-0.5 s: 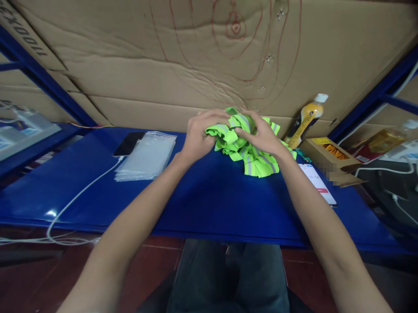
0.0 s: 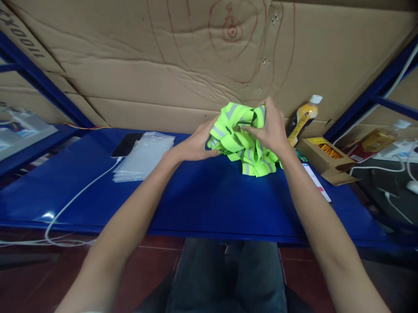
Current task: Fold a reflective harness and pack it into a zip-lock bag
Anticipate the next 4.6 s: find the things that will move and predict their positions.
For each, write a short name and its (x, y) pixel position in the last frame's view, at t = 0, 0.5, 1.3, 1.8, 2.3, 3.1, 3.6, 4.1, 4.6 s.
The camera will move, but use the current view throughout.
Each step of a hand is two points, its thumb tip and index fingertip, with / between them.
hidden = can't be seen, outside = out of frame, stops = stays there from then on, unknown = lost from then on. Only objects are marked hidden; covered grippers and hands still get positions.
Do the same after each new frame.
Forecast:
neon green reflective harness with black buckle: (235, 129) (224, 147) (222, 150) (222, 153) (226, 150) (258, 47) (280, 48) (271, 88) (256, 80)
left hand: (228, 155)/(227, 117) (226, 141)/(219, 125) (219, 138)/(215, 130) (220, 138)/(217, 128) unknown
right hand: (239, 127)/(253, 111) (228, 153)/(236, 129) (242, 145)/(238, 140) (227, 153)/(231, 130) (241, 136)/(243, 136) outside unknown

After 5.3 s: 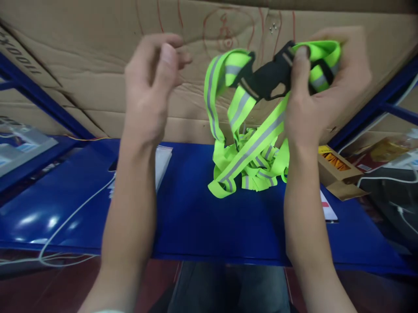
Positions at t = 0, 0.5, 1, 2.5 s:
neon green reflective harness with black buckle: (256, 117) (232, 157) (227, 160) (235, 158)
left hand: (192, 64)/(191, 54) (225, 123)/(216, 119) (215, 118)/(209, 111) (239, 137)/(235, 116)
right hand: (304, 48)/(296, 51) (251, 103)/(259, 96) (225, 133)/(237, 132) (235, 111)/(243, 118)

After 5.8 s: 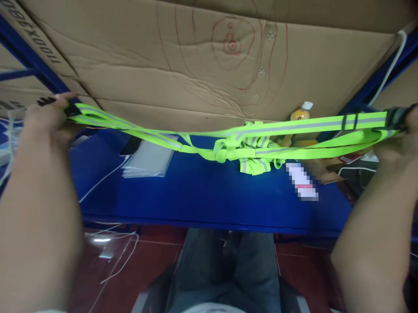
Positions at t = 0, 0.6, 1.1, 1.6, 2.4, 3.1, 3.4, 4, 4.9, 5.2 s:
neon green reflective harness with black buckle: (222, 146) (220, 171) (221, 170) (229, 162) (227, 161) (229, 148) (220, 146) (230, 139) (231, 143) (233, 142)

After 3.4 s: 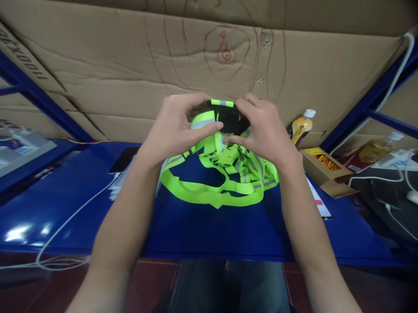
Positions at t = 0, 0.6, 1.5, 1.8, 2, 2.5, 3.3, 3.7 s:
neon green reflective harness with black buckle: (216, 165) (227, 157) (228, 160) (231, 158) (228, 153) (223, 154) (218, 148) (218, 145)
left hand: (224, 127)/(220, 114) (229, 114)/(225, 129) (226, 131)/(216, 130) (229, 120)/(226, 125) (222, 115)/(218, 129) (222, 140)/(212, 134) (221, 117)/(214, 135) (220, 136)/(214, 128)
right hand: (227, 137)/(229, 120) (239, 121)/(230, 115) (228, 132)/(233, 131) (234, 129)/(232, 128) (231, 127)/(217, 117) (221, 132)/(213, 112) (230, 130)/(213, 122) (220, 144)/(215, 120)

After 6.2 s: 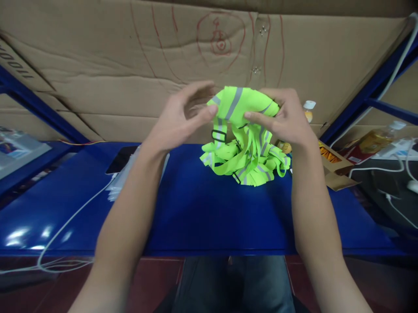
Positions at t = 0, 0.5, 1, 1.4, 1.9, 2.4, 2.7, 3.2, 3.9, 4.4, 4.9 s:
neon green reflective harness with black buckle: (238, 117) (221, 129) (222, 128) (225, 131) (222, 131) (217, 134) (200, 129) (220, 137) (220, 125) (216, 127) (223, 135)
left hand: (227, 110)/(224, 104) (218, 110)/(213, 111) (232, 124)/(224, 110) (236, 129)/(228, 112) (206, 84)/(216, 118) (200, 86)/(225, 115) (210, 124)/(210, 117) (223, 154)/(226, 133) (219, 102)/(224, 114) (227, 135)/(224, 111) (229, 115)/(227, 120)
right hand: (237, 115)/(249, 115) (223, 129)/(208, 109) (230, 135)/(218, 108) (230, 134)/(222, 125) (219, 134)/(230, 132) (229, 125)/(215, 115) (214, 142)/(198, 113) (220, 154)/(227, 141) (230, 130)/(219, 119) (219, 126)/(216, 125) (226, 110)/(223, 126)

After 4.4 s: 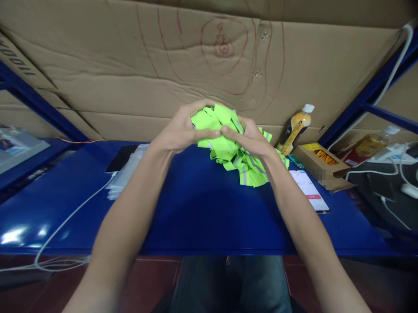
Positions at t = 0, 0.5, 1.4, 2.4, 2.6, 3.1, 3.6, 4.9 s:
neon green reflective harness with black buckle: (217, 129) (224, 137) (232, 183) (234, 176) (235, 176) (237, 175) (231, 172) (234, 170)
left hand: (229, 137)/(226, 114) (231, 117)/(229, 122) (235, 162)/(242, 171) (236, 177)/(237, 164) (236, 174)/(237, 162) (231, 174)/(233, 159) (234, 167)/(233, 160) unknown
right hand: (221, 128)/(217, 127) (228, 112)/(224, 127) (230, 170)/(231, 175) (239, 158)/(240, 164) (245, 160)/(244, 168) (234, 162)/(239, 161) (251, 156)/(237, 156) (231, 171)/(233, 164)

